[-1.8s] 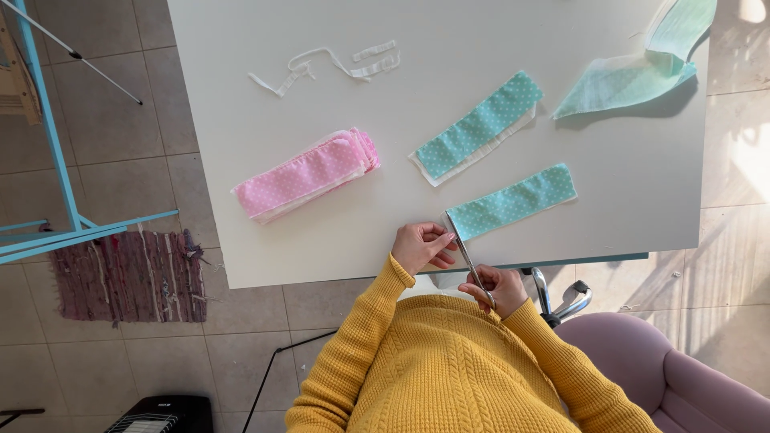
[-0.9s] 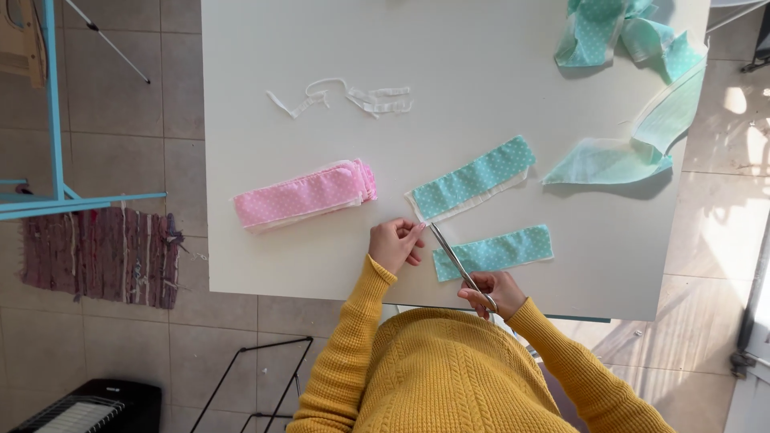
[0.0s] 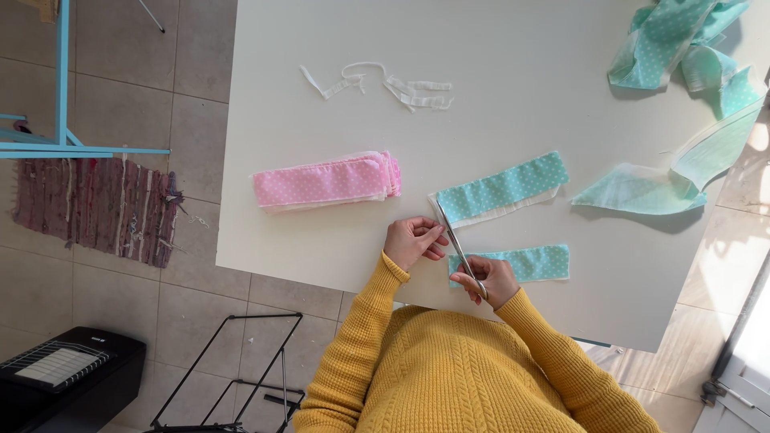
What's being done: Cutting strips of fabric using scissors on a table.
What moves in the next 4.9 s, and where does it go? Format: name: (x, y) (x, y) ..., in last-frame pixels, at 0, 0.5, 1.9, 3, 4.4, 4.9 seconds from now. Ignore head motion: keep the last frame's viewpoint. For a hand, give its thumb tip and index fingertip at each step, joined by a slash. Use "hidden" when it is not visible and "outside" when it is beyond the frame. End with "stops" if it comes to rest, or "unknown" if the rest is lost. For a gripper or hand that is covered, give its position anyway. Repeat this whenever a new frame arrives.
metal scissors: (462, 255) (457, 244) (610, 277) stops
teal polka-dot fabric strip: (510, 265) (510, 265) (485, 222) (372, 242) (324, 225) (324, 225)
teal polka-dot fabric strip: (500, 190) (500, 190) (500, 190) (379, 236) hidden hidden
teal polka-dot fabric strip: (634, 191) (634, 191) (634, 191) (634, 191) (472, 244) (469, 231)
teal polka-dot fabric strip: (718, 148) (718, 148) (718, 148) (718, 148) (556, 169) (579, 168)
long chain of teal polka-dot fabric: (683, 48) (683, 48) (683, 48) (683, 48) (660, 26) (656, 13)
left hand: (440, 226)/(443, 231) (438, 228)/(441, 231) (437, 220)/(431, 218) (380, 268)/(381, 249) (463, 244)/(451, 239) (410, 243)/(412, 255)
right hand: (451, 276)/(462, 282) (445, 267)/(460, 275) (521, 204)/(522, 194) (473, 220)/(482, 205) (569, 181)/(545, 156) (585, 279)/(605, 262)

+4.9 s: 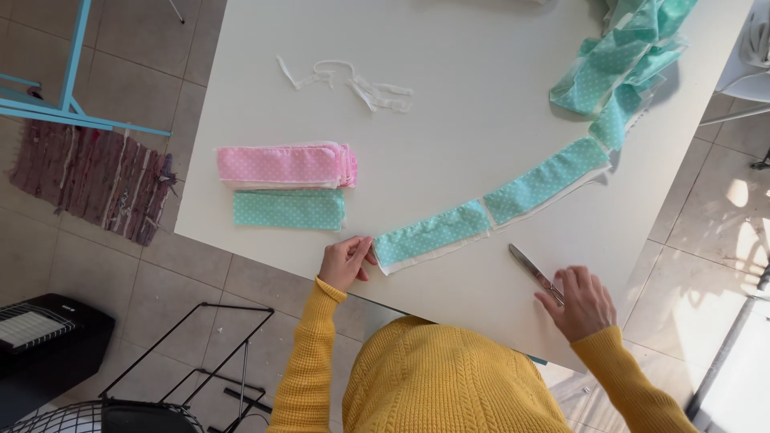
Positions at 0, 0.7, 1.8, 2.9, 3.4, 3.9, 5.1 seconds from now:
metal scissors: (540, 277) (531, 268) (504, 240) (322, 196) (591, 214) (558, 249) (474, 327)
teal polka-dot fabric strip: (431, 236) (424, 241) (424, 240) (284, 222) (280, 212) stops
teal polka-dot fabric strip: (547, 180) (547, 180) (547, 180) (547, 180) (532, 188) (461, 232) (462, 228)
left hand: (373, 241)/(374, 254) (473, 220)/(456, 213) (462, 222)/(454, 216) (247, 208)/(228, 202) (510, 277)/(518, 234) (446, 295)/(446, 262) (402, 275)/(398, 267)
right hand: (540, 295)/(561, 281) (538, 295)/(515, 262) (490, 265)/(507, 264) (337, 220)/(350, 202) (574, 228)/(584, 228) (551, 272)/(563, 270) (469, 342)/(480, 345)

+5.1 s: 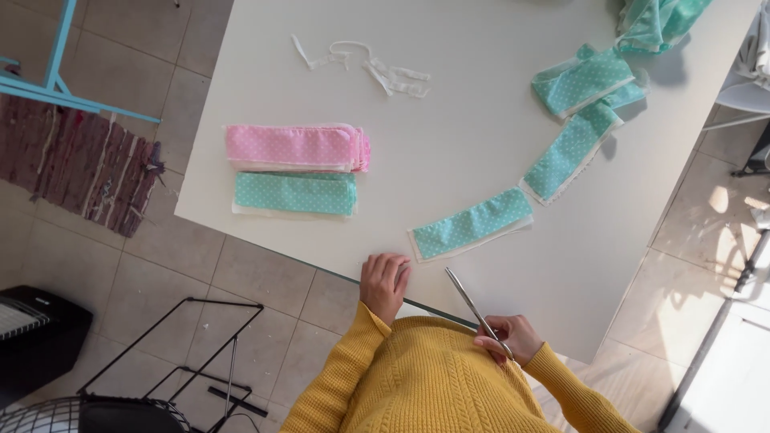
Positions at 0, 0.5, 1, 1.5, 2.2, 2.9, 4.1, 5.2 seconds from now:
metal scissors: (481, 319) (445, 299) (442, 294) (439, 280) (436, 283) (422, 219) (530, 201) (541, 223)
teal polka-dot fabric strip: (470, 225) (470, 225) (470, 225) (470, 225) (470, 225) (437, 242) (276, 195) (276, 195)
teal polka-dot fabric strip: (571, 152) (571, 152) (571, 152) (571, 152) (571, 152) (571, 152) (571, 152) (463, 224)
thin white fabric scrap: (413, 245) (415, 240) (413, 237) (416, 243) (414, 198) (396, 107) stops
left hand: (407, 266)/(405, 258) (420, 254)/(420, 261) (419, 257)/(420, 261) (420, 259)/(420, 261) (412, 204)/(416, 203) (411, 251)/(408, 243) (440, 213)/(437, 175) (467, 273)/(471, 231)
right hand: (472, 337)/(482, 341) (435, 318)/(442, 323) (431, 314)/(442, 321) (424, 298)/(435, 304) (427, 303)/(435, 310) (429, 241)/(424, 218) (508, 214)/(520, 210) (532, 247)/(545, 245)

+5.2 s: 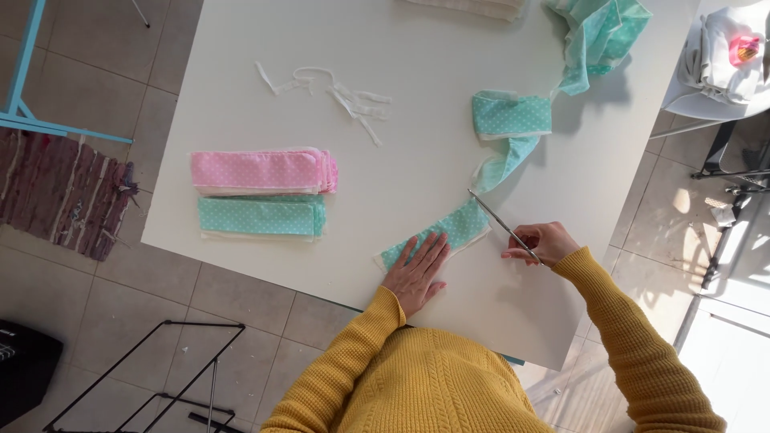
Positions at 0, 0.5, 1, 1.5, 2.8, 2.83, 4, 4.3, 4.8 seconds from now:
metal scissors: (511, 233) (503, 228) (452, 327) (414, 307) (413, 312) (418, 311) (307, 192) (456, 175) (522, 246)
teal polka-dot fabric strip: (436, 238) (429, 237) (419, 237) (419, 237) (419, 237) (419, 237) (260, 225) (252, 221) (252, 221)
teal polka-dot fabric strip: (505, 162) (505, 162) (505, 162) (505, 162) (505, 162) (505, 162) (505, 162) (505, 162) (477, 206)
thin white fabric scrap: hidden hidden (374, 264) (375, 254) (373, 196) (375, 188) (387, 183) stops
left hand: (443, 285)/(445, 244) (433, 287)/(436, 247) (370, 285)/(364, 278) (382, 270)/(386, 275) (378, 208)/(380, 209) (380, 207)/(381, 207) (227, 215)/(216, 218) (229, 222)/(210, 218) (480, 226)/(461, 215)
right hand: (503, 257)/(516, 254) (491, 253)/(501, 255) (446, 350)/(455, 351) (405, 328)/(415, 329) (406, 329)/(417, 332) (411, 331)/(422, 333) (310, 222)/(322, 201) (449, 191)/(449, 177) (497, 257)/(508, 260)

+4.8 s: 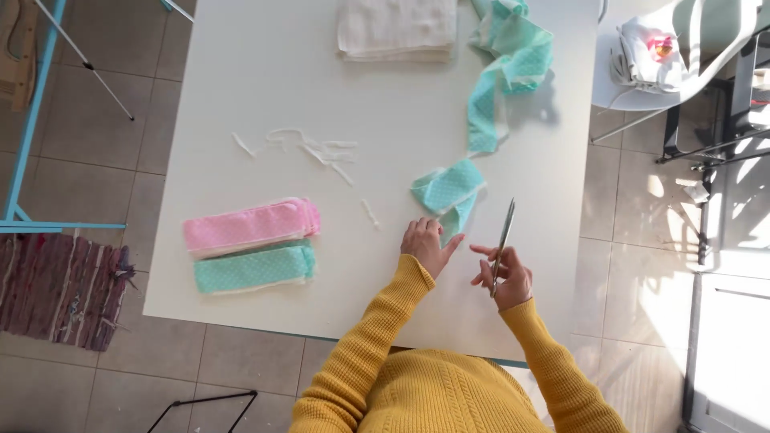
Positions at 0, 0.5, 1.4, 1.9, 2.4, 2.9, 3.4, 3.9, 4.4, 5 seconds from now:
metal scissors: (502, 247) (568, 190) (447, 131) (527, 202) (460, 303) (440, 295) (438, 285) (431, 236) (423, 226) (425, 227)
teal polka-dot fabric strip: (455, 219) (481, 247) (396, 285) (375, 287) (374, 292) (381, 300) (375, 299) (377, 290) (366, 282) (368, 285)
teal polka-dot fabric strip: (448, 185) (448, 185) (431, 204) (462, 234) (456, 236) stops
left hand: (461, 236)/(442, 229) (429, 259)/(414, 255) (385, 294)/(379, 284) (364, 285)/(361, 280) (417, 274)/(406, 272) (410, 276)/(410, 272) (405, 278)/(407, 272) (359, 289)/(359, 282) (327, 284)/(335, 287) (324, 287)/(329, 290)
right hand: (482, 261)/(492, 262) (541, 201)/(558, 200) (452, 166)/(460, 148) (516, 220)/(525, 213) (460, 326)/(467, 326) (438, 321)/(447, 321) (433, 310)/(445, 309) (419, 261)/(431, 254) (414, 251)/(426, 245) (416, 251)/(428, 245)

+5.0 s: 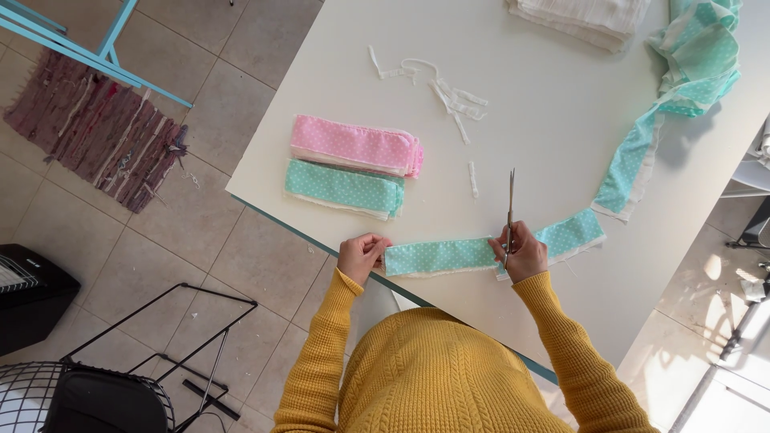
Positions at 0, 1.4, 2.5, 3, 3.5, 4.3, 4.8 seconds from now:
metal scissors: (509, 221) (486, 217) (588, 271) (582, 262) (547, 212) (585, 284) (529, 359)
teal polka-dot fabric strip: (442, 256) (346, 201) (335, 192) stops
teal polka-dot fabric strip: (557, 239) (557, 239) (534, 252) (529, 251) (524, 245) (537, 252) (518, 262)
left hand: (387, 241)/(388, 246) (355, 199)/(346, 193) (521, 301)/(538, 263) (515, 294)/(526, 257) (485, 302)/(494, 261) (510, 279)/(529, 266) (519, 308)/(535, 274)
right hand: (490, 241)/(504, 240) (466, 238)/(477, 230) (581, 291)/(580, 289) (570, 287)/(579, 288) (542, 238)/(551, 216) (571, 298)/(568, 296) (514, 371)/(517, 381)

